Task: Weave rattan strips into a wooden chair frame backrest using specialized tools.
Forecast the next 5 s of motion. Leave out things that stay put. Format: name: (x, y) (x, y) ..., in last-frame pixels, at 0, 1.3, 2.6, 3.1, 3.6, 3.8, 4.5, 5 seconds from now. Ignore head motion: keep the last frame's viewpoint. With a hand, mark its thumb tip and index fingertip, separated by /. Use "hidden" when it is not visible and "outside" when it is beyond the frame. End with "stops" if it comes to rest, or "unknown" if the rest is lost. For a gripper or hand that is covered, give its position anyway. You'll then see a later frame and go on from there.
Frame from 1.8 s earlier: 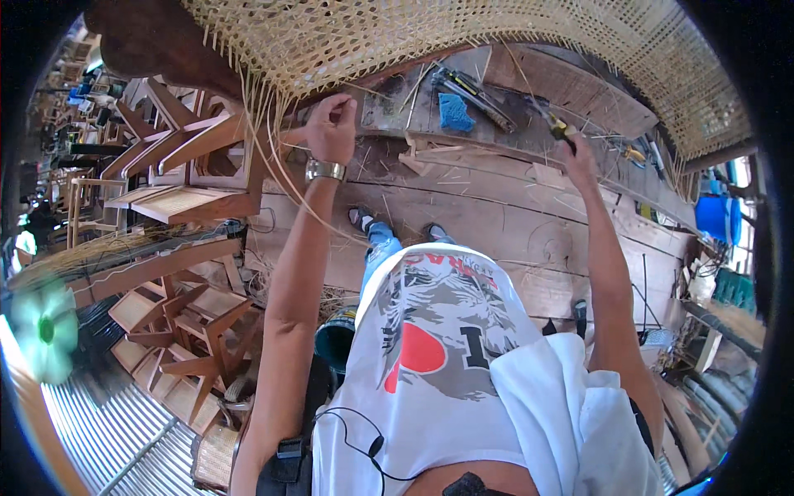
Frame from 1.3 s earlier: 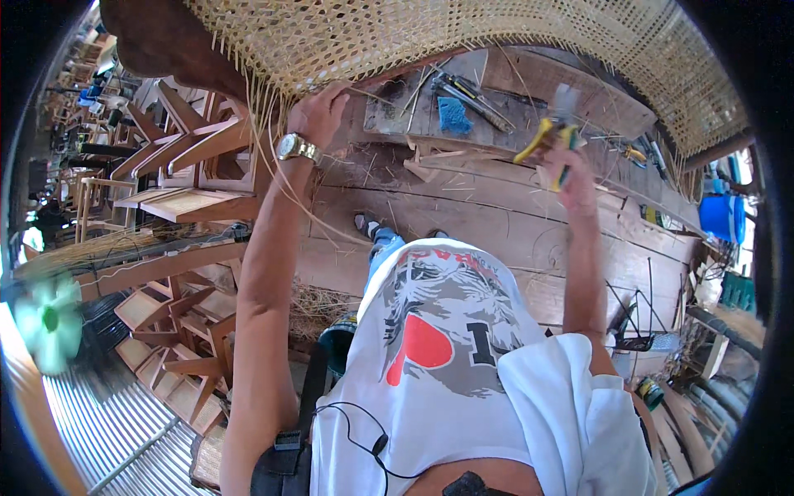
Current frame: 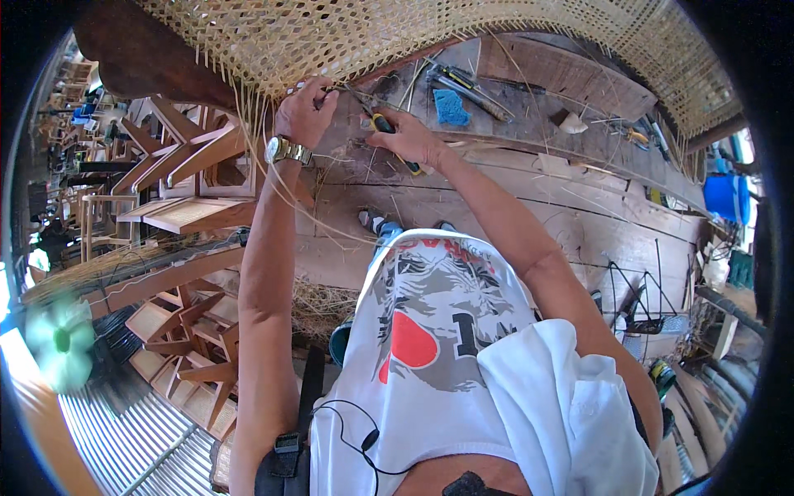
yellow-handled cutters: (381, 123) (555, 118) stops
right hand: (368, 142)/(369, 120) (506, 123)/(524, 102) (358, 102)/(360, 97) (350, 90)/(360, 73) (349, 89)/(358, 73) (349, 91)/(359, 72) (405, 95)/(411, 83) (460, 89)/(469, 89)

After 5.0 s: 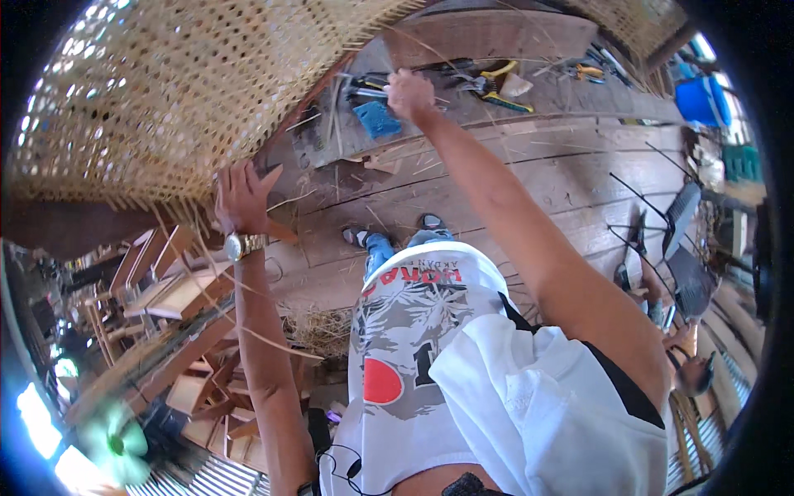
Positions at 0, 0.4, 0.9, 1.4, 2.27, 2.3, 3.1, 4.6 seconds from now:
dark knife: (452, 66) (452, 66) (452, 70) (406, 90) (279, 169) (278, 170) (286, 159) hidden
left hand: (258, 162)/(248, 158) (268, 163)/(254, 163) (266, 158)/(259, 164) (253, 163)/(241, 153) (262, 157)/(241, 147) (263, 156)/(242, 147) (270, 145)/(252, 142) (277, 137)/(269, 135)
right hand: (387, 89)/(396, 85) (386, 86)/(396, 77) (455, 73)/(449, 62) (396, 88)/(389, 80) (281, 162)/(272, 151) (280, 163)/(271, 151) (286, 152)/(282, 140) (298, 157)/(310, 162)

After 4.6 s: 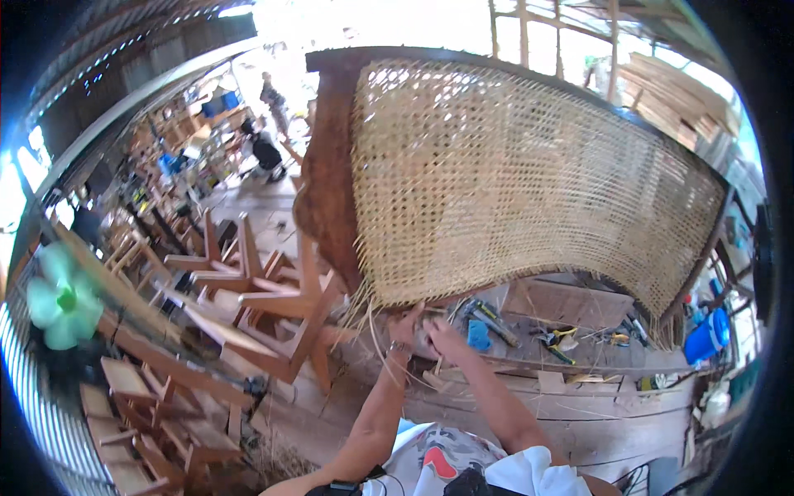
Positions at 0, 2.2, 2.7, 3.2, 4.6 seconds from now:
long rattan strip: (376, 345) (376, 345) (376, 345) (376, 345) (411, 359)
right hand: (425, 325)/(426, 335) (520, 338)/(521, 324) (532, 349)/(540, 333) (498, 461)/(505, 455) (512, 432)/(514, 432)

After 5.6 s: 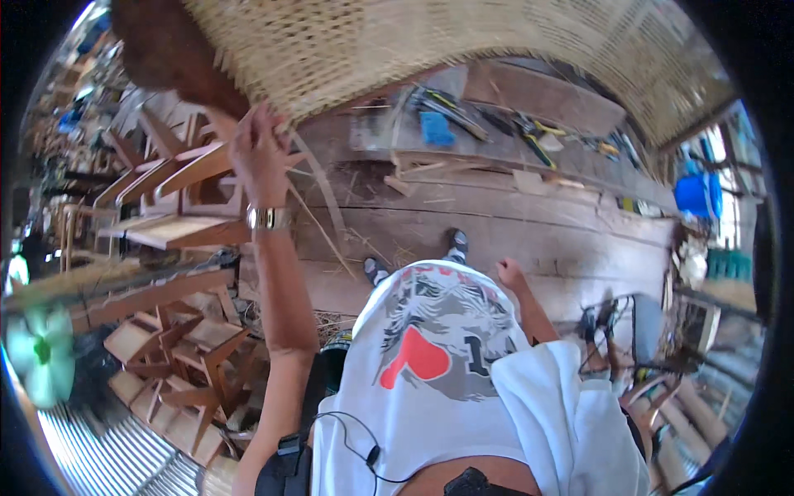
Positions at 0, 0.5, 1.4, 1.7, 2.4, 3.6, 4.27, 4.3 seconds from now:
blue sponge: (435, 129) (435, 129) (277, 121) (284, 120) (497, 182) hidden (520, 236) (519, 236)
long rattan strip: (323, 184) (312, 177) (339, 202) (350, 189) (300, 175) (308, 174) stops
left hand: (266, 112)/(274, 108) (311, 217)/(313, 205) (372, 220)/(385, 230) (385, 229)/(389, 227) (259, 165)/(281, 156) (266, 98)/(261, 101) (248, 106)/(243, 115) (248, 106)/(242, 115)
right hand: (495, 264)/(499, 264) (429, 141)/(420, 118) (280, 127)/(289, 108) (290, 126)/(294, 112) (494, 183)/(503, 170) (518, 312)/(529, 308) (517, 227)/(523, 224) (517, 227)/(523, 224)

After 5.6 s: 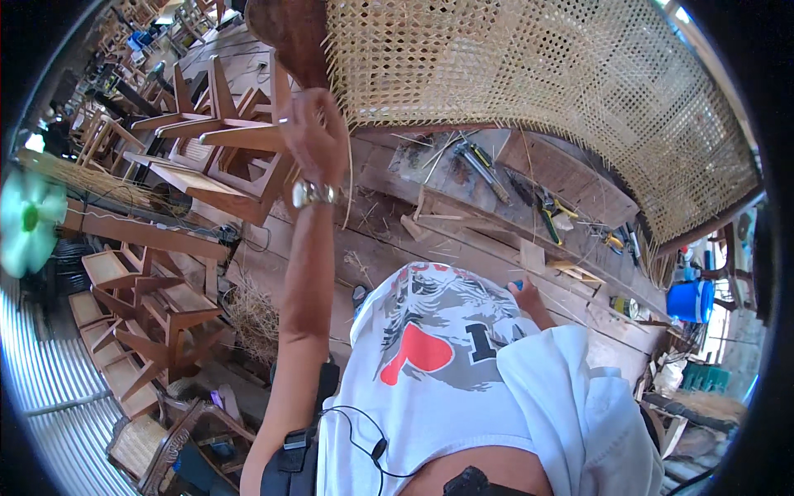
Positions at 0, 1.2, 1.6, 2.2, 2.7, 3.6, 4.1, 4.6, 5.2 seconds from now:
blue sponge: (517, 286) (492, 300) (487, 309) (479, 285) (472, 272) (360, 99) (352, 97) (440, 267) (459, 174)
left hand: (341, 105)/(332, 96) (330, 103)/(331, 94) (338, 110)/(330, 101) (329, 113)/(324, 107) (329, 109)/(325, 102) (354, 125)/(355, 126) (343, 102)/(343, 107) (349, 102)/(350, 103) (318, 140)/(320, 136)
right hand: (508, 284)/(517, 282) (491, 294)/(500, 294) (485, 303)/(495, 302) (478, 280)/(484, 279) (466, 269)/(473, 263) (357, 88)/(374, 97) (350, 103)/(363, 94) (433, 267)/(447, 260) (443, 192)/(456, 173)

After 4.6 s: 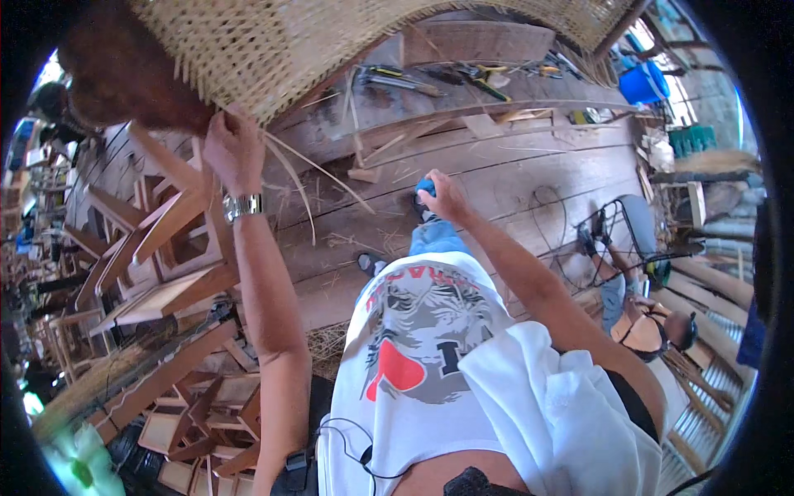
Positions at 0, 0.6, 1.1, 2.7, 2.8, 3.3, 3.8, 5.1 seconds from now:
blue sponge: (426, 190) (382, 100) stops
left hand: (238, 111)/(239, 113) (238, 169)/(236, 163) (258, 172)/(254, 160) (217, 135)/(212, 119) (187, 134)/(193, 114) (177, 135)/(198, 116) (184, 128)/(206, 106) (224, 122)/(235, 110)
right hand: (418, 195)/(425, 180) (377, 125)/(377, 101) (271, 156)/(259, 149) (253, 114)/(255, 110) (255, 109)/(257, 106) (253, 122)/(253, 114) stops

